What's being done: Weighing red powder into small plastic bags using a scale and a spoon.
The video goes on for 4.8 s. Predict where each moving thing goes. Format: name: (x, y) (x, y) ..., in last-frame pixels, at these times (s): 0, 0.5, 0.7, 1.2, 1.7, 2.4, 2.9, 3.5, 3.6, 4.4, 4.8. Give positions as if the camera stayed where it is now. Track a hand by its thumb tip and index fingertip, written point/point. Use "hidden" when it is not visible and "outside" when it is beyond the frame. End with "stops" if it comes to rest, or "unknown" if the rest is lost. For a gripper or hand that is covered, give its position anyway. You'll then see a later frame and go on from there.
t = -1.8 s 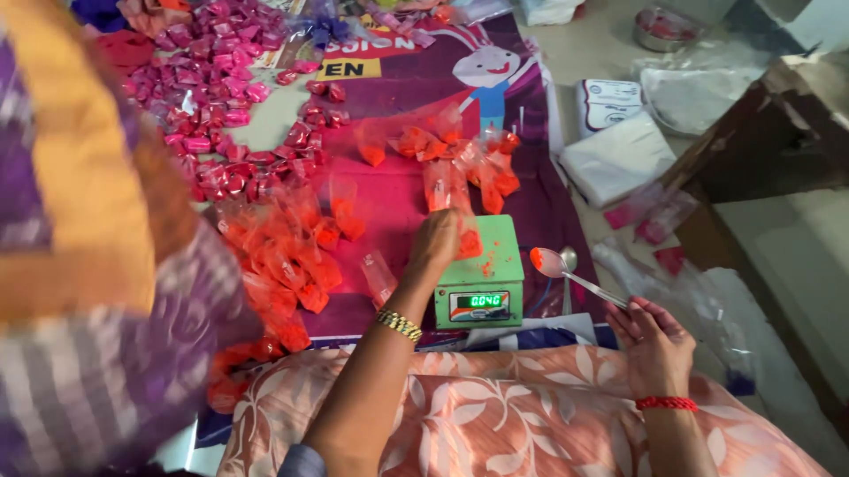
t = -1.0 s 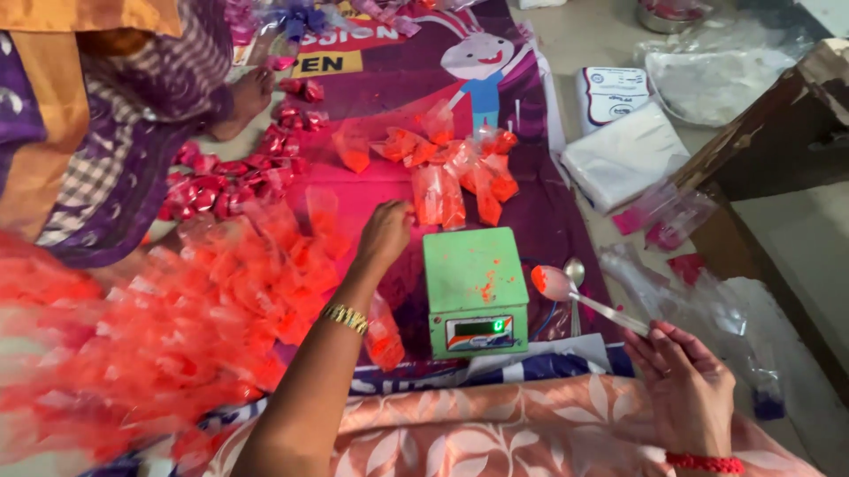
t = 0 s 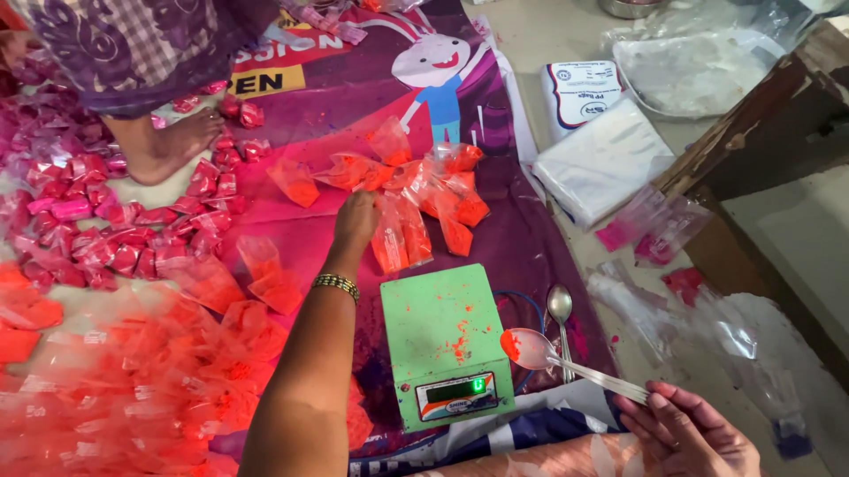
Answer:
steel spoon: (562, 363) (561, 357) (567, 355) (561, 349) (563, 344) (571, 348) (568, 355) (560, 353) (560, 360) (491, 418) (402, 396)
small bag of red powder: (387, 241) (378, 243) (353, 228) (347, 281) (358, 289) (377, 303) (432, 349) (417, 360) stops
open bag of spare red powder: (356, 417) (356, 417) (356, 417) (356, 417) (356, 417) (356, 417) (356, 417) (356, 417) (356, 417) (347, 354) (356, 369)
left hand: (378, 207)/(378, 206) (372, 223)/(367, 219) (344, 214)/(343, 200) (339, 261)/(337, 264) (351, 281)/(343, 281) (372, 279)/(373, 280) (428, 312)/(423, 296) (304, 428)/(304, 417) (310, 426)/(307, 413) (343, 334)/(334, 337) (354, 353)/(354, 346)
right hand: (667, 408)/(661, 392) (662, 403)/(654, 385) (665, 399)/(654, 381) (657, 391)/(648, 377) (663, 388)/(653, 374) (670, 393)/(660, 378) (661, 401)/(654, 390) (651, 402)/(650, 389) (650, 409)/(649, 397) (586, 450)/(577, 437) (470, 400)/(465, 389)

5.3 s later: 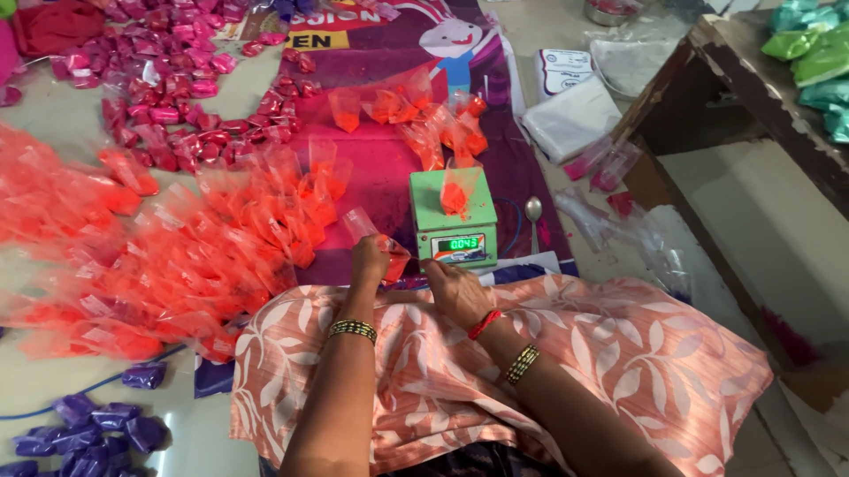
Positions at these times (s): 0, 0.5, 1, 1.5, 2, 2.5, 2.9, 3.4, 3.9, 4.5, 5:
steel spoon: (409, 257) (518, 161) (477, 174) (479, 176) (492, 167) (433, 204) (417, 218) (549, 180) (487, 138) (489, 150) (538, 172)
small bag of red powder: (455, 193) (455, 193) (455, 193) (462, 187) (469, 164) stops
open bag of spare red powder: (387, 254) (383, 254) (376, 246) (376, 246) (395, 246) (395, 231) (392, 230) (389, 221) (390, 227) stops
left hand: (385, 249)/(385, 235) (387, 244)/(390, 248) (433, 223)/(431, 209) (451, 215)/(445, 194) (386, 213)/(381, 206) (385, 221)/(381, 220) (383, 222)/(379, 219) (380, 212)/(376, 212) (381, 218)/(375, 215) stops
right hand: (429, 284)/(425, 263) (564, 176)/(564, 167) (495, 162)/(497, 156) (506, 166)/(504, 159) (549, 168)/(546, 168) (468, 201)/(466, 196) (440, 235)/(428, 219) (602, 204)/(599, 200) (508, 131)/(508, 123) (530, 140)/(526, 137) (597, 184)/(592, 182)

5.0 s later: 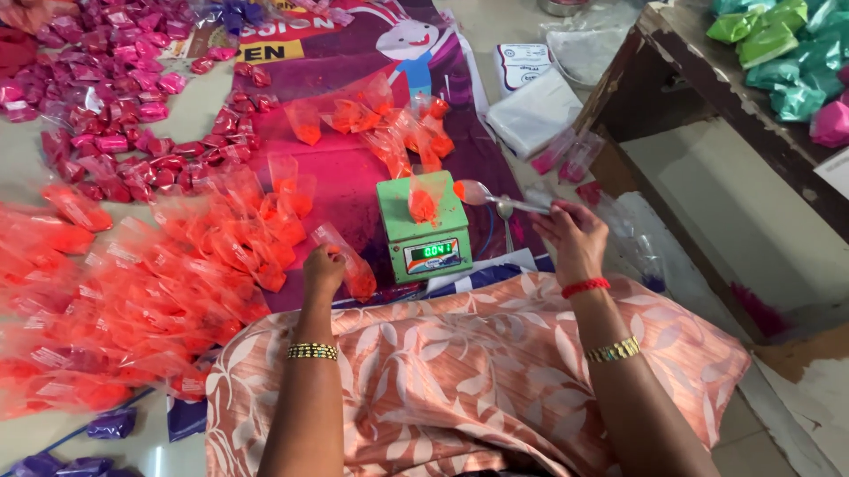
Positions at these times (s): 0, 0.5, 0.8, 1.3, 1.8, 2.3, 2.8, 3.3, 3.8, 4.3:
steel spoon: (496, 199) (520, 232) (515, 251) (511, 252) (510, 256) (509, 268) (496, 273) (487, 261) (492, 262) (497, 267)
small bag of red powder: (423, 201) (423, 201) (423, 201) (414, 220) (325, 212) (287, 208) stops
small bag of red powder: (428, 156) (428, 156) (428, 156) (428, 156) (428, 156) (428, 156) (428, 156) (428, 160) (398, 132) (346, 206)
left hand: (340, 254)/(335, 250) (334, 249)/(329, 240) (404, 221)/(396, 191) (414, 209)/(408, 205) (312, 204)/(306, 195) (330, 219)/(321, 219) (398, 159)/(392, 150) (393, 165)/(391, 160) (382, 143)/(378, 124) (342, 207)/(327, 180)
right hand: (559, 208)/(554, 205) (580, 247)/(576, 244) (578, 266)/(573, 261) (576, 267)/(570, 263) (575, 271)/(569, 266) (579, 287)/(572, 278) (569, 295)/(564, 284) (555, 277)/(550, 270) (560, 276)/(555, 270) (563, 280)/(558, 273)

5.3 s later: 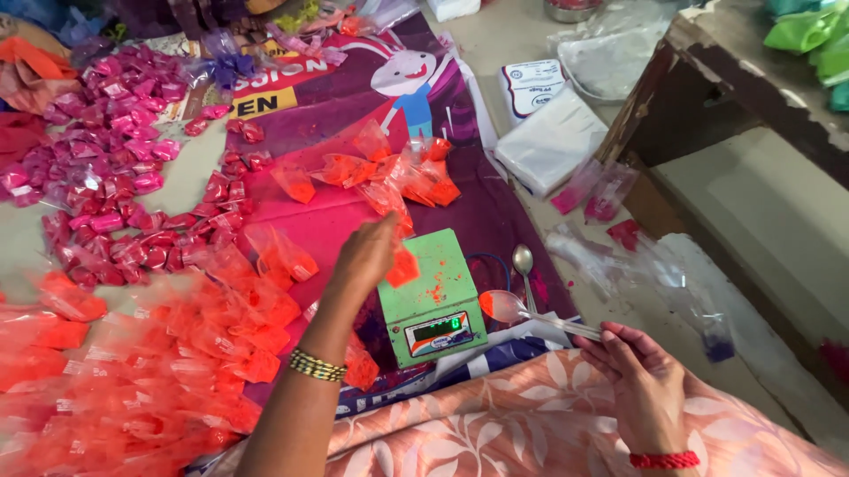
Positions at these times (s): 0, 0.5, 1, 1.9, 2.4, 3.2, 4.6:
steel spoon: (531, 315) (535, 315) (542, 315) (550, 351) (494, 371) (396, 328) (541, 237)
small bag of red powder: (399, 262) (422, 283) (415, 301) (415, 301) (415, 301) (415, 301) (444, 269)
open bag of spare red powder: (356, 360) (356, 360) (356, 360) (356, 360) (356, 360) (369, 322) (347, 338)
left hand: (388, 242)/(394, 221) (407, 269)/(414, 234) (273, 402)/(254, 388) (233, 442)/(216, 399) outside (359, 314)/(359, 312) (435, 232)/(423, 220)
right hand: (613, 336)/(602, 329) (619, 339)/(612, 330) (624, 342)/(617, 332) (637, 382)/(633, 370) (584, 395)/(577, 383) (437, 321)/(433, 311) (612, 259)/(607, 251)

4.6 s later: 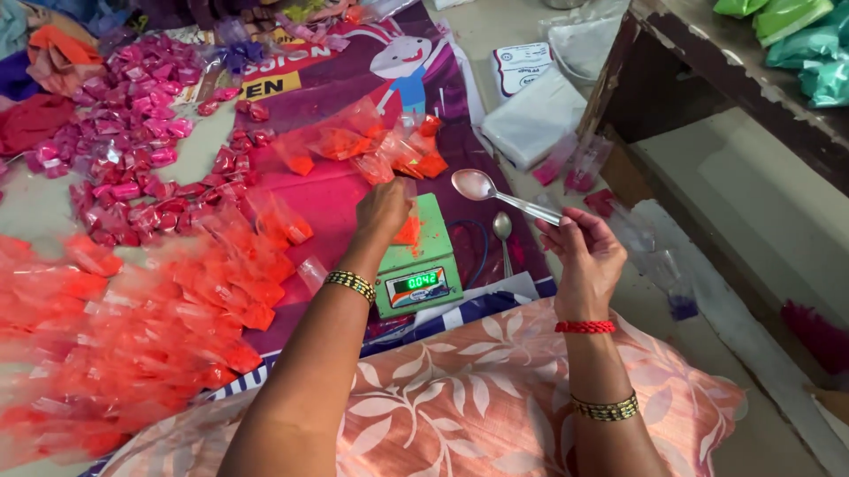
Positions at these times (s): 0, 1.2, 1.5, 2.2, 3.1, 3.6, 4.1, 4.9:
steel spoon: (501, 197) (447, 205) (405, 213) (430, 217) (393, 261) (359, 274) (387, 249) (500, 215)
small bag of red powder: (407, 228) (407, 228) (402, 224) (390, 224) (396, 205) (396, 205) (396, 205) (360, 239)
open bag of spare red powder: (314, 276) (314, 276) (314, 276) (314, 276) (325, 291) (336, 288) (332, 288) (336, 299)
left hand: (410, 201)/(400, 189) (386, 234)/(384, 223) (399, 242)/(390, 224) (396, 244)/(389, 223) (331, 281)/(328, 275) (338, 278)/(333, 271) (329, 273)/(323, 267) (340, 225)/(340, 220)
right hand: (568, 218)/(566, 211) (494, 208)/(494, 196) (423, 202)/(423, 193) (477, 213)/(474, 206) (458, 257)/(454, 256) (398, 267)/(397, 260) (446, 257)/(443, 246) (562, 239)/(561, 234)

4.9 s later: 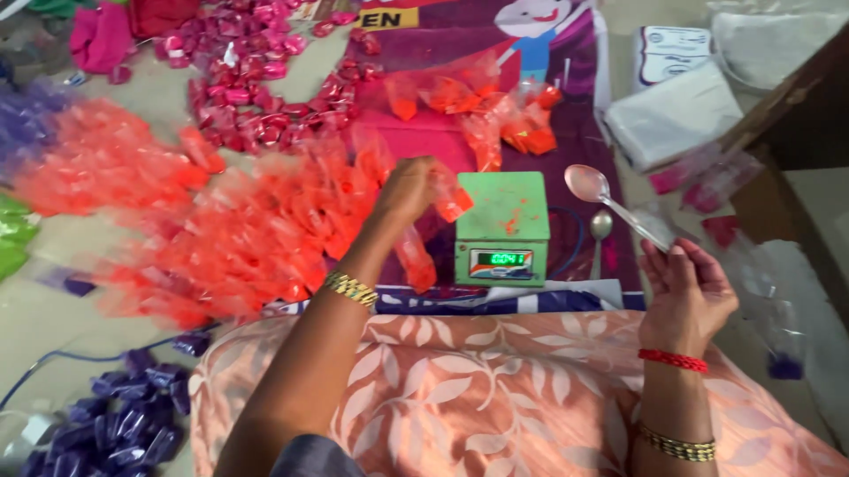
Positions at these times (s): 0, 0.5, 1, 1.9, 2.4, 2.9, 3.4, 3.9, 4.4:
steel spoon: (613, 207) (610, 211) (617, 201) (595, 231) (588, 229) stops
small bag of red powder: (450, 197) (347, 259) hidden hidden hidden hidden hidden hidden hidden
small bag of red powder: (483, 143) (483, 143) (483, 143) (486, 156) (456, 109) (430, 170) (430, 180) (437, 162) (430, 178)
left hand: (436, 179)/(437, 174) (337, 241)/(337, 237) (465, 143)/(464, 136) (470, 141)/(471, 138) (435, 114)/(435, 111) (411, 164)/(409, 150) (421, 180)/(408, 160) (413, 167)/(430, 148) (408, 173)/(419, 156)
right hand: (680, 249)/(681, 243) (675, 251)/(674, 245) (681, 256)/(682, 247) (666, 283)/(666, 272) (655, 274)/(654, 265) (653, 269)/(652, 261) stops

